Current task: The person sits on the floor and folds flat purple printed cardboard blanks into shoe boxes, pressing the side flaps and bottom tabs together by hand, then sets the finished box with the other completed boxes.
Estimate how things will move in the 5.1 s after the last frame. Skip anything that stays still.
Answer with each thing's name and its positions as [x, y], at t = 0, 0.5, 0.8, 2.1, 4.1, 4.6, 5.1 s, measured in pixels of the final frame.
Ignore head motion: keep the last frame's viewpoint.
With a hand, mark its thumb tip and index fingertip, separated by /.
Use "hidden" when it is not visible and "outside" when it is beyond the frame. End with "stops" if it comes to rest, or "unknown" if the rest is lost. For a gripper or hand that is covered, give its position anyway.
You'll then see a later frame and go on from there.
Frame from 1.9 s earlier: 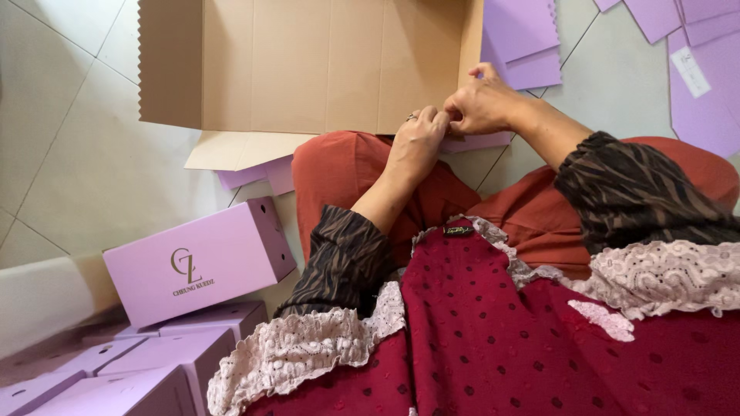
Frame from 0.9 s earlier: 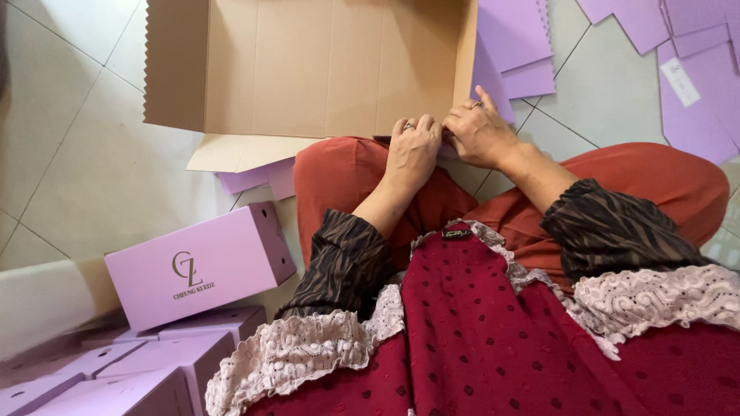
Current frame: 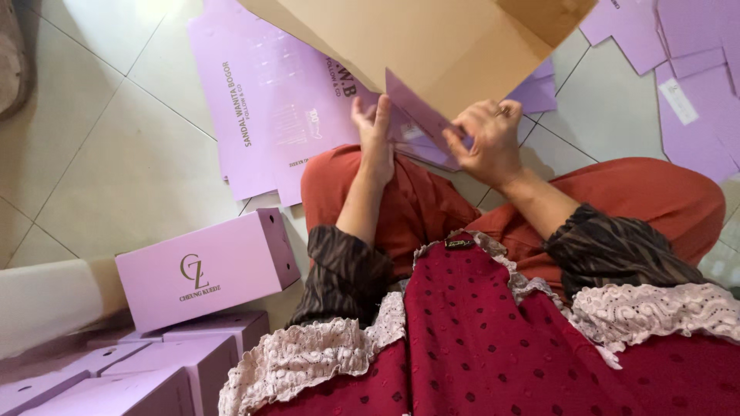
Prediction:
purple cardboard shoe box with brown interior: [434, 52] [416, 63] [457, 75] [482, 82] [486, 77] [395, 41] [380, 49]
left hand: [384, 101]/[357, 101] [376, 104]/[346, 93] [349, 109]/[350, 71] outside outside [292, 30]/[301, 24] [348, 98]/[321, 73]
right hand: [447, 132]/[458, 132] [484, 88]/[492, 89] outside/[666, 2] outside unknown

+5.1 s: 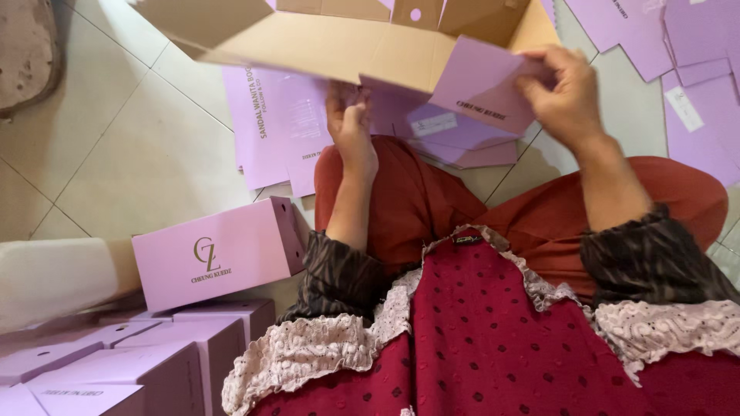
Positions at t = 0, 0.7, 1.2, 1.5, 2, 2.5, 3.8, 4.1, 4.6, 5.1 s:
purple cardboard shoe box with brown interior: [393, 52] [450, 67] [466, 90] [470, 93] [496, 84] [489, 101] [508, 126] [514, 128] stops
left hand: [360, 98]/[335, 73] [385, 63]/[369, 65] [434, 70]/[448, 60] [435, 91]/[444, 53] [452, 115]/[468, 104] [428, 134]/[413, 138] [428, 159]/[418, 158] [423, 159]/[418, 159] [422, 154]/[419, 152] [417, 150]/[417, 148]
right hand: [518, 82]/[518, 63] [544, 96]/[547, 83] [504, 116]/[498, 96] [501, 121]/[497, 95] [463, 116]/[454, 109] [442, 123]/[439, 116] [442, 144]/[441, 145] stops

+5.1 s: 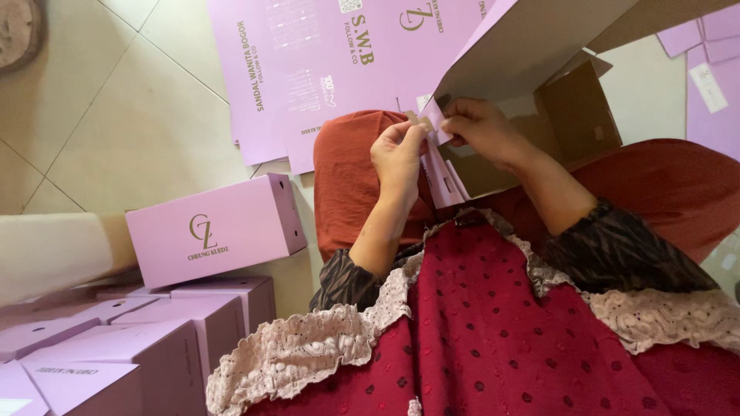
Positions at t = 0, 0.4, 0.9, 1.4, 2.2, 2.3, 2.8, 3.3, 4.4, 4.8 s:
left hand: [421, 126]/[421, 123] [421, 123]/[425, 130] [423, 124]/[426, 132] [431, 120]/[432, 129] [436, 118]/[429, 101] [433, 108]/[427, 99] [427, 123]/[433, 111] [434, 137]/[442, 114] [444, 133]/[439, 116] [433, 125]/[439, 117]

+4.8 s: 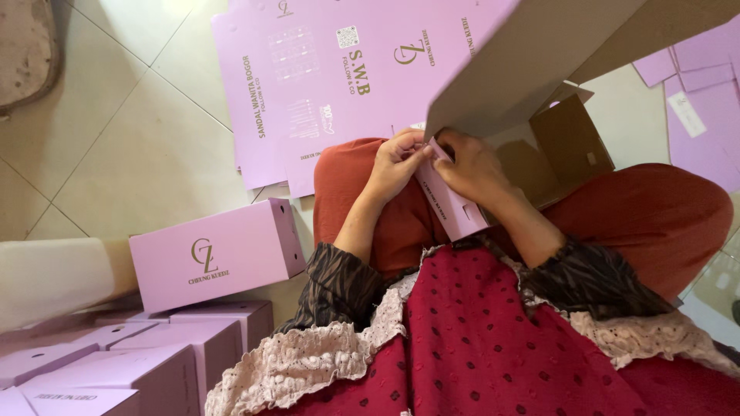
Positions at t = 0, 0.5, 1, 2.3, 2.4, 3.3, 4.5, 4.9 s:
purple cardboard shoe box with brown interior: [523, 127] [517, 121] [498, 111] [430, 61] [423, 68] [405, 77] [386, 88] [393, 62]
left hand: [430, 150]/[435, 142] [455, 171]/[398, 129] [422, 135]/[406, 102] [406, 112]/[414, 103] [392, 114]/[399, 103] [416, 114]/[428, 92] [445, 121]/[441, 99] [444, 102]/[448, 96]
right hand: [437, 160]/[439, 141] [478, 147]/[469, 138] [583, 143]/[583, 131] [473, 135]/[478, 114] [479, 131]/[482, 110] [458, 126]/[476, 108] [466, 129]/[462, 100] [462, 120]/[491, 88]

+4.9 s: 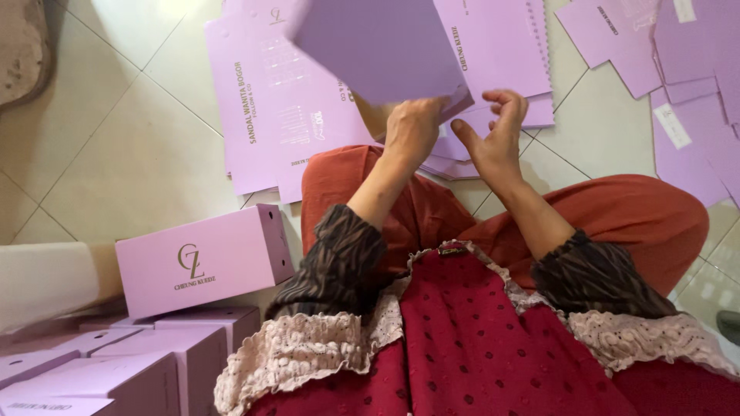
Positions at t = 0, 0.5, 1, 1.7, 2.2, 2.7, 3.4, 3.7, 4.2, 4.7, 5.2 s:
purple cardboard shoe box with brown interior: [387, 69] [441, 77] [434, 78] [434, 84] [429, 89] [423, 92] [428, 91] [427, 91] [428, 93] [436, 93] [428, 91]
left hand: [437, 110]/[441, 104] [460, 136]/[454, 138] [463, 132]/[457, 134] [458, 136]/[457, 139] [449, 135]/[446, 135] [450, 137]/[446, 139] [451, 137]/[446, 138] [451, 137]/[446, 136] [451, 138]/[449, 138] [455, 141]/[458, 140] [457, 138]/[462, 134]
right hand: [454, 128]/[483, 97] [453, 143]/[450, 154] [450, 144]/[449, 155] [448, 147]/[448, 155] [458, 154]/[455, 155] [462, 155]/[458, 157] [460, 153]/[458, 155] [463, 154]/[462, 158] [462, 154]/[461, 156] [459, 152]/[460, 152] [461, 148]/[459, 156]

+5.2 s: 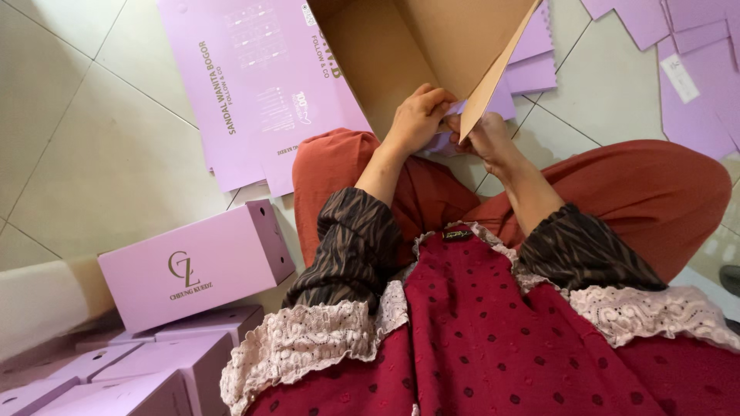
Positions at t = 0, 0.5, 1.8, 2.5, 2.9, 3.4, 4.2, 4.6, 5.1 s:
purple cardboard shoe box with brown interior: [414, 55] [422, 58] [425, 53] [425, 57] [426, 59] [426, 56] [439, 55] [439, 52] [440, 48]
right hand: [453, 115]/[451, 124] [453, 117]/[453, 119] [458, 123]/[457, 120] [456, 125]/[454, 129] [451, 117]/[456, 130] [450, 139]/[462, 142] [468, 125]/[467, 123] [470, 127]/[463, 122] [464, 126]/[457, 121]

